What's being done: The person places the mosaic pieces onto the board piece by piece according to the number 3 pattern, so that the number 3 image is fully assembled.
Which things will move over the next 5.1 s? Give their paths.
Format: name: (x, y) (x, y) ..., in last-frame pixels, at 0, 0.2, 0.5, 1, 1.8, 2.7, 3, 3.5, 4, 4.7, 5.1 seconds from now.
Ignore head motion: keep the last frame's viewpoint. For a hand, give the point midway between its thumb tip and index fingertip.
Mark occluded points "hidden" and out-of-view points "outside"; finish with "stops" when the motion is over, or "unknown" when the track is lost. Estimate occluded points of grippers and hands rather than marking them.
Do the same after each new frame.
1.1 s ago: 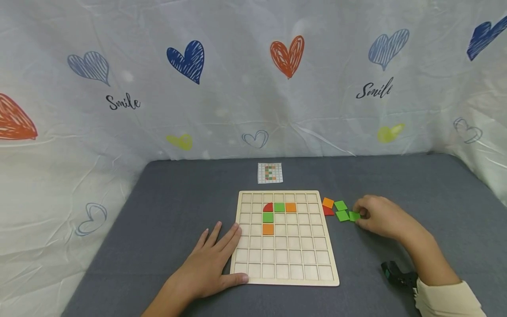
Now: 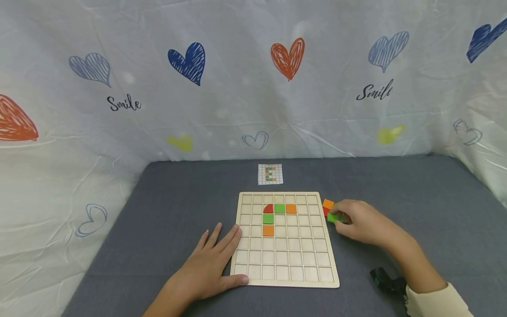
green square tile: (334, 217) (326, 218) (315, 221) (297, 226) (283, 230) stops
right hand: (333, 222) (328, 223) (316, 226) (299, 229) (287, 232) (283, 238) (284, 235) (282, 241) (295, 241) (345, 219) (343, 219)

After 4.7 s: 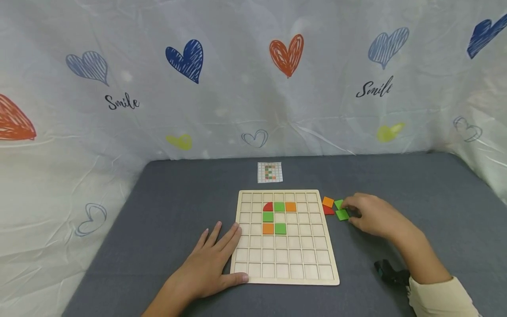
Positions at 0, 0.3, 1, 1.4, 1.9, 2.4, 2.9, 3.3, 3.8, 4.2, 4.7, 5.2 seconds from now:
green square tile: (342, 215) (343, 215) (346, 218) (337, 224) (318, 234) (302, 238) (282, 240) (274, 240) (269, 241) stops
right hand: (345, 217) (343, 217) (347, 223) (340, 229) (324, 239) (309, 240) (292, 242) (283, 242) (271, 244) (269, 244) (272, 247) (316, 216)

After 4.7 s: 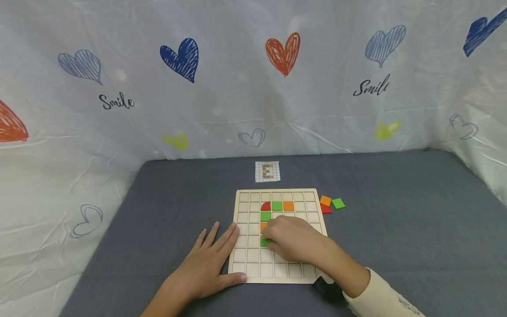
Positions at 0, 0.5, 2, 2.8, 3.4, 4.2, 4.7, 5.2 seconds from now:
red quarter-circle tile: (326, 210) hidden (329, 222) (337, 230) (326, 233) (288, 251) (270, 259) (267, 253)
right hand: (270, 246) (313, 215) (324, 224) (339, 233) (332, 237) (295, 254) (278, 261) (274, 257)

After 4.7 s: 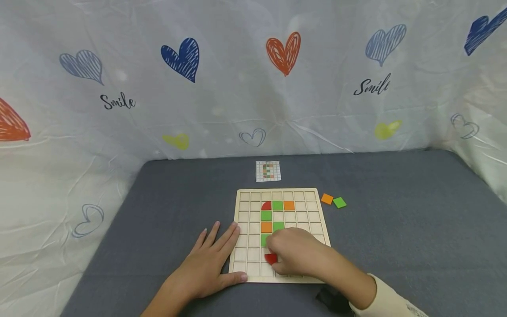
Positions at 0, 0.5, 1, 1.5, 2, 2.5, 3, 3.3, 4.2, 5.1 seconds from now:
green square tile: (340, 203) (340, 203) (340, 203) (340, 203) (340, 203) (339, 206) (338, 219) (318, 235) (297, 252) (280, 254)
right hand: (278, 261) (275, 256) (267, 258) (271, 260) (326, 205) (337, 208) (336, 223) (317, 240) (303, 255) (283, 258)

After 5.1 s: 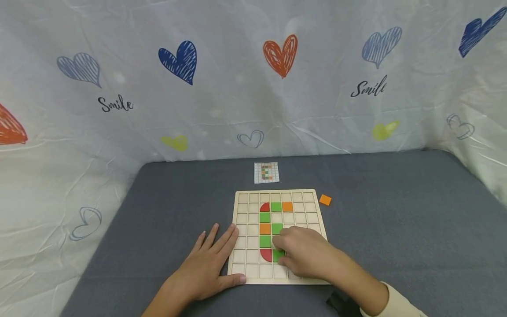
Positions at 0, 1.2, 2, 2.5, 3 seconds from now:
orange square tile: (325, 200) (325, 203) (322, 224) (298, 248) (292, 254)
right hand: (281, 259) (324, 206) (317, 225) (292, 251) (289, 256)

